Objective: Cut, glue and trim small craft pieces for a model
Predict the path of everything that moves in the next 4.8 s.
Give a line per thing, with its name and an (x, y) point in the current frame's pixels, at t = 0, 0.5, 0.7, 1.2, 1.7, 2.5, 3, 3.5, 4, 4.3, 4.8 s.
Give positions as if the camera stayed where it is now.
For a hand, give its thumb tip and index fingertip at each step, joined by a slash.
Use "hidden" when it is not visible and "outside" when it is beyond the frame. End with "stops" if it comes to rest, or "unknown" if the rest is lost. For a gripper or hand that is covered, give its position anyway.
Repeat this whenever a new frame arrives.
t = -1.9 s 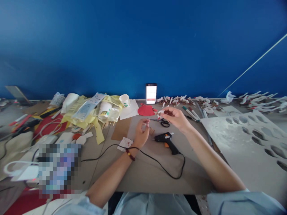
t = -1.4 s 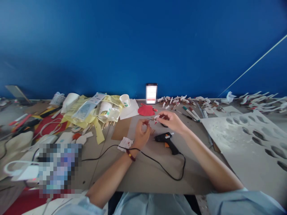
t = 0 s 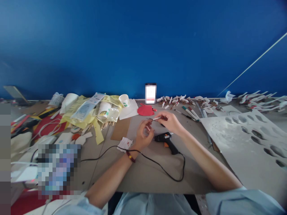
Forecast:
left hand: (152, 129)/(153, 121) (154, 129)/(153, 121) (153, 128)/(152, 120) (151, 125)/(150, 119) (148, 123)/(150, 122) (144, 120)/(145, 120) (143, 122)/(149, 118) (145, 124)/(153, 122) (145, 123)/(149, 121) (143, 120)/(143, 119) (147, 121)/(146, 123)
right hand: (156, 119)/(155, 119) (155, 119)/(156, 119) (155, 119)/(155, 119) (157, 119)/(154, 119) (156, 119)/(154, 120) (158, 118)/(157, 114) (156, 123)/(156, 121) (153, 121)/(153, 123) (165, 109)/(167, 114) (189, 101)/(189, 105) (199, 108)/(204, 112)

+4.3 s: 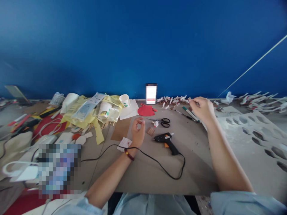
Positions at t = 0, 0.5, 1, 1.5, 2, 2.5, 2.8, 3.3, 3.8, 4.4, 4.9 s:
small brown cardboard piece: (151, 131) (151, 131) (151, 131) (151, 131) (151, 130) (157, 121) (156, 119) (156, 120) (153, 123) stops
left hand: (144, 121)/(143, 120) (148, 121)/(146, 123) (145, 121)/(145, 124) (146, 122)/(146, 124) (143, 121)/(146, 121) (146, 122)/(145, 123) (147, 123)/(146, 123) (151, 122)/(151, 121) (151, 123)/(152, 123) (154, 125)/(155, 124) (150, 121)/(150, 122)
right hand: (190, 101)/(189, 105) (199, 109)/(204, 113) (178, 113)/(179, 108) (158, 124)/(155, 123) (153, 131)/(149, 128) (156, 125)/(156, 124) (158, 119)/(160, 119) (161, 120)/(156, 120) (155, 122)/(153, 122) (156, 123)/(155, 125) (173, 111)/(174, 115)

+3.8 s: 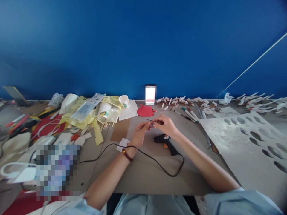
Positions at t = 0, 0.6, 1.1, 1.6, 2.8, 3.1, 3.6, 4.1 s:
black-handled scissors: (161, 123) (161, 123) (161, 123) (161, 123) (163, 123) (164, 116) (162, 118) (159, 121)
left hand: (150, 123)/(151, 124) (153, 126)/(154, 124) (149, 122)/(149, 122) (153, 125)/(152, 125) (148, 122)/(146, 120) (148, 122)/(145, 121) (150, 123)/(148, 119) (152, 124)/(150, 122)
right hand: (154, 123)/(152, 123) (155, 124)/(154, 125) (172, 111)/(173, 116) (158, 121)/(156, 118) (166, 124)/(165, 123) (167, 121)/(169, 119) (158, 127)/(160, 122) (155, 126)/(158, 121)

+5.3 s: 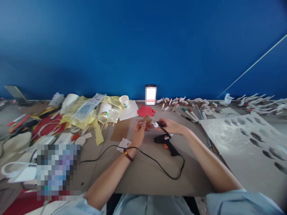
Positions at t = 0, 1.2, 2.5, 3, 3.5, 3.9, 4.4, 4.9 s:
left hand: (147, 121)/(145, 122) (147, 121)/(145, 124) (147, 121)/(145, 124) (147, 121)/(145, 124) (146, 121)/(145, 124) (140, 117)/(145, 114) (141, 119)/(146, 115) (143, 121)/(147, 115)
right hand: (155, 130)/(159, 127) (155, 131)/(160, 130) (154, 131)/(159, 130) (154, 131)/(160, 131) (154, 132)/(161, 131) (154, 131)/(160, 131) (154, 131)/(161, 131) (155, 131)/(162, 132)

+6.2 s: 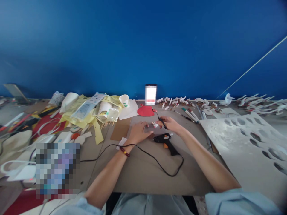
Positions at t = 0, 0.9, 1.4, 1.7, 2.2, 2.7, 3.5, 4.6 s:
small brown cardboard piece: (151, 136) (148, 122) (150, 123) stops
brown cardboard offcut: (142, 123) (134, 122) stops
left hand: (151, 132)/(149, 128) (151, 124)/(148, 118) (153, 126)/(150, 122) (154, 126)/(151, 120) (152, 125)/(154, 121) (154, 127)/(155, 120) (154, 127)/(155, 121) (153, 125)/(152, 122)
right hand: (156, 122)/(158, 125) (153, 124)/(156, 121) (153, 125)/(154, 120) (154, 124)/(154, 120) (156, 122)/(156, 120) (158, 122)/(158, 120) (159, 122)/(158, 121) (153, 124)/(153, 123)

